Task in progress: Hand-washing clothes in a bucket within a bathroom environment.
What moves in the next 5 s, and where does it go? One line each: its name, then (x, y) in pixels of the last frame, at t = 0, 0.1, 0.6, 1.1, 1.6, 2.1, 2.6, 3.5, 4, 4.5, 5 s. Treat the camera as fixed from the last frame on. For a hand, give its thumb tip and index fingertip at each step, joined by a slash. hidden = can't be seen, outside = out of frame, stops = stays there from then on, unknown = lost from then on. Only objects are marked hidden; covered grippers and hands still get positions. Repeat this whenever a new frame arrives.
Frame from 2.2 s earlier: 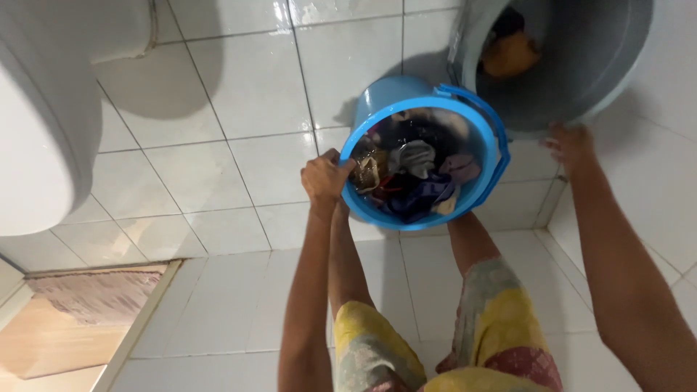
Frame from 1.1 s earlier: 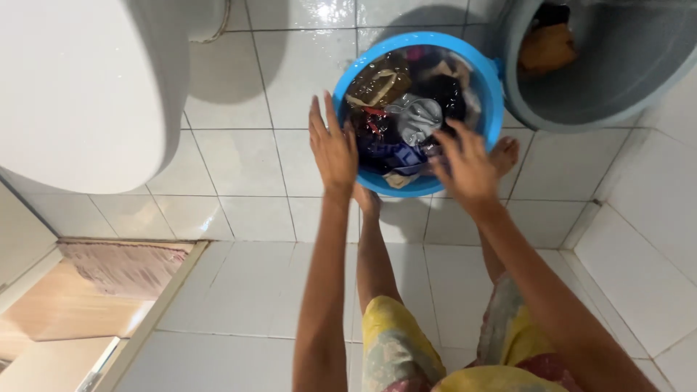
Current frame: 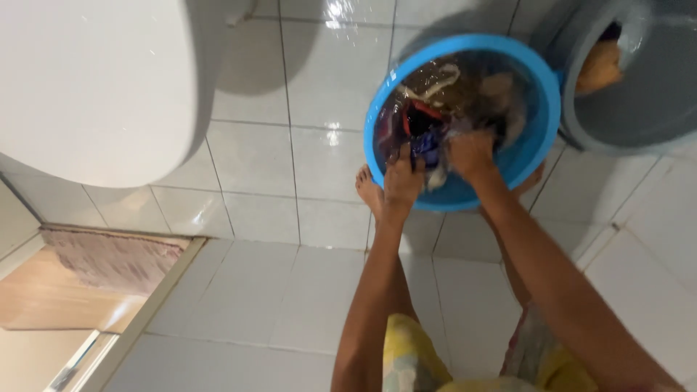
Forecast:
small light grey garment: (453, 139) (446, 151) (454, 236) (456, 224) (453, 201) (480, 218) (642, 73) stops
black garment with orange mark: (467, 132) (467, 132) (467, 132) (467, 132) (467, 132) (467, 132) (467, 132) (440, 276) (464, 251) (512, 226) (484, 225)
left hand: (417, 158)/(409, 141) (419, 161)/(411, 141) (422, 148)/(444, 154) (423, 178)/(454, 182) (441, 180)/(435, 183) (486, 182)/(462, 192) (394, 200)/(394, 200) (442, 183)/(420, 175) (431, 203)/(450, 205) (448, 219)/(450, 213) (443, 214)/(428, 195)
right hand: (448, 147)/(454, 145) (449, 144)/(457, 143) (468, 281)/(468, 254) (437, 235)/(447, 196) (458, 190)/(457, 203) (498, 171)/(490, 182) (529, 151)/(523, 145) (435, 357)/(459, 363) (455, 356)/(450, 341) (607, 233)/(613, 217) (481, 234)/(482, 212)

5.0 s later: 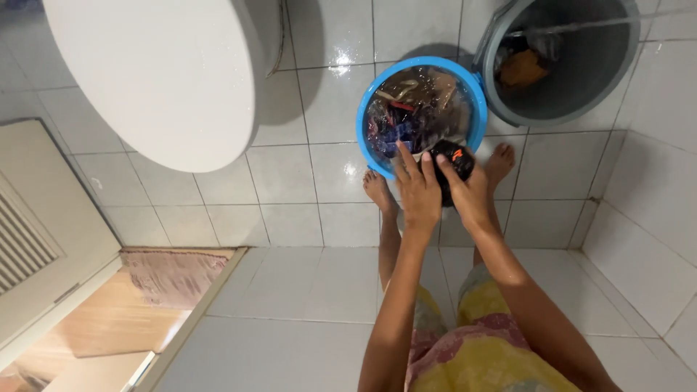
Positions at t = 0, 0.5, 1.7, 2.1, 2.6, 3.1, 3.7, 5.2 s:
black garment with orange mark: (453, 166) (426, 180) (449, 187) (459, 194) (469, 194) (557, 49) hidden hidden
small cream cloth: (411, 150) (411, 150) (411, 150) (411, 150) (411, 150) (411, 150) (416, 182) (458, 147)
left hand: (419, 157)/(412, 153) (422, 179)/(433, 184) (434, 171)/(430, 183) (455, 183)/(442, 185) (469, 191)/(466, 179) (425, 204)/(418, 193) (402, 177)/(395, 175) (434, 175)/(415, 155)
right hand: (441, 159)/(445, 150) (410, 181)/(430, 162) (436, 160)/(434, 171) (451, 168)/(443, 179) (474, 169)/(462, 174) (525, 134)/(536, 126) (412, 210)/(420, 205) (449, 130)/(453, 134)

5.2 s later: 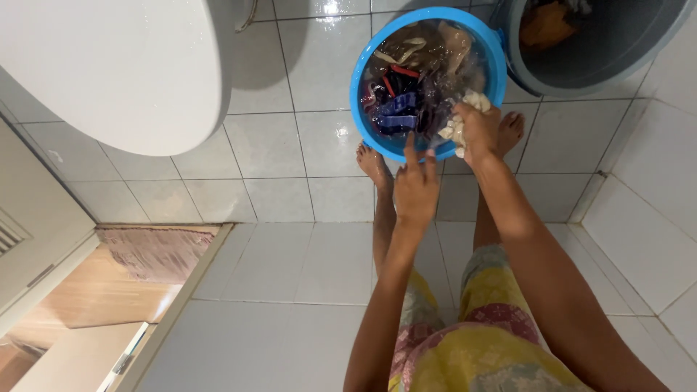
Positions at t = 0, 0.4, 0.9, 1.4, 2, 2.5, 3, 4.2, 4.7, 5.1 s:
small cream cloth: (462, 122) (457, 135) (459, 136) (549, 19) stops
long pale pink garment: (464, 81) (464, 81) (464, 81) (464, 81) (462, 113) (419, 194) (440, 182) (362, 387) hidden hidden
left hand: (433, 154)/(412, 131) (422, 154)/(425, 149) (419, 156)/(424, 154) (416, 165)/(421, 161) (405, 167)/(395, 152) (414, 145)/(416, 145) (429, 180)/(430, 179) (287, 243)/(290, 232) (429, 195)/(417, 177) (437, 243)/(425, 222)
right hand: (452, 100)/(455, 105) (449, 108)/(450, 113) (466, 106)/(465, 111) (533, 91)/(536, 85) (454, 150)/(453, 146) (443, 249)/(441, 243) (478, 151)/(491, 148) (535, 159)/(548, 119) (488, 227)/(481, 185) (478, 203)/(455, 167)

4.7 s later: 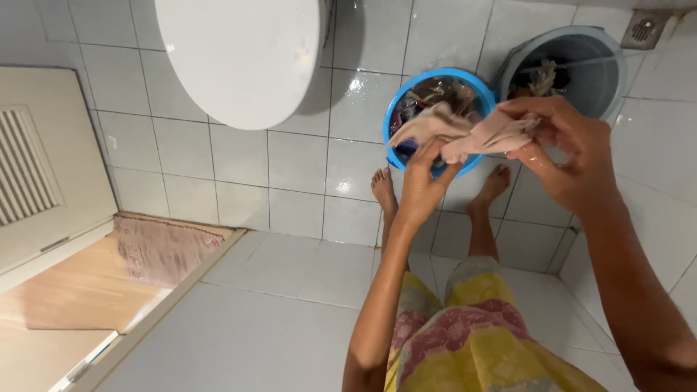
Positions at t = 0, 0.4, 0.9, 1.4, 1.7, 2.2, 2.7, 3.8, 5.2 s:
long pale pink garment: (466, 133) (464, 127) (443, 136) (438, 187) (460, 160) (456, 175) (440, 164) (457, 160) (541, 82)
left hand: (458, 167)/(451, 153) (470, 175)/(461, 164) (448, 178)/(449, 168) (422, 153)/(438, 162) (439, 174)/(444, 170) (442, 149)/(447, 156) (410, 142)/(449, 150) (437, 137)/(448, 146) (397, 207)/(405, 205)
right hand: (510, 144)/(509, 111) (502, 139)/(493, 106) (463, 160)/(462, 137) (460, 215)/(459, 179) (488, 105)/(493, 96) (465, 143)/(456, 143) (440, 153)/(445, 147) (465, 140)/(457, 154) (465, 159)/(463, 144)

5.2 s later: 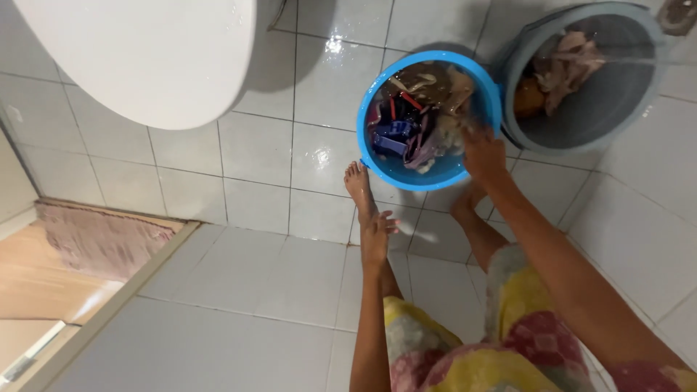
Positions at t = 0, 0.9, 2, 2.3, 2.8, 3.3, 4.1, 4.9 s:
small beige garment: (450, 128) (452, 239) (459, 189) (434, 184) (446, 203) (454, 183) (584, 94) (584, 94)
beige padded bra: hidden (473, 142) (473, 142) (473, 142) (473, 142) (473, 142) (473, 142) (459, 171)
left hand: (379, 215)/(389, 211) (430, 164)/(428, 163) (437, 158)/(449, 155) (402, 158)/(447, 163) (435, 187)/(416, 168) (434, 176)/(434, 197) (404, 211)/(408, 217) (417, 172)/(421, 177)
right hand: (462, 152)/(462, 133) (476, 313)/(483, 309) (451, 159)/(450, 163) (413, 191)/(432, 170) (434, 174)/(434, 182) (450, 169)/(446, 180) (497, 146)/(500, 132) (461, 228)/(468, 206)

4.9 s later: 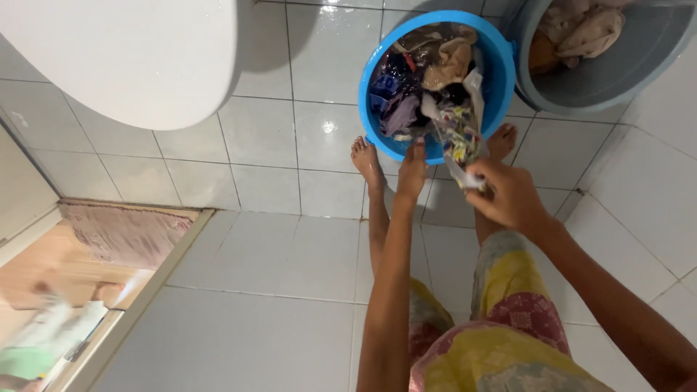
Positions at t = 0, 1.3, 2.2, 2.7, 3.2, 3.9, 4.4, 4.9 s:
beige padded bra: (458, 136) (434, 122) (419, 220) (452, 209) (439, 218) (480, 175) (436, 212) (440, 213)
left hand: (421, 144)/(425, 148) (428, 134)/(410, 132) (409, 214)/(418, 200) (440, 187)/(407, 139) (395, 193)/(400, 161) (410, 188)/(416, 176) (413, 158)/(427, 154) (416, 157)/(428, 157)
right hand: (467, 196)/(473, 173) (469, 161)/(473, 132) (455, 155)/(450, 125) (471, 161)/(488, 139) (484, 192)/(491, 120) (449, 161)/(494, 120) (433, 176)/(436, 153) (414, 196)/(450, 157)

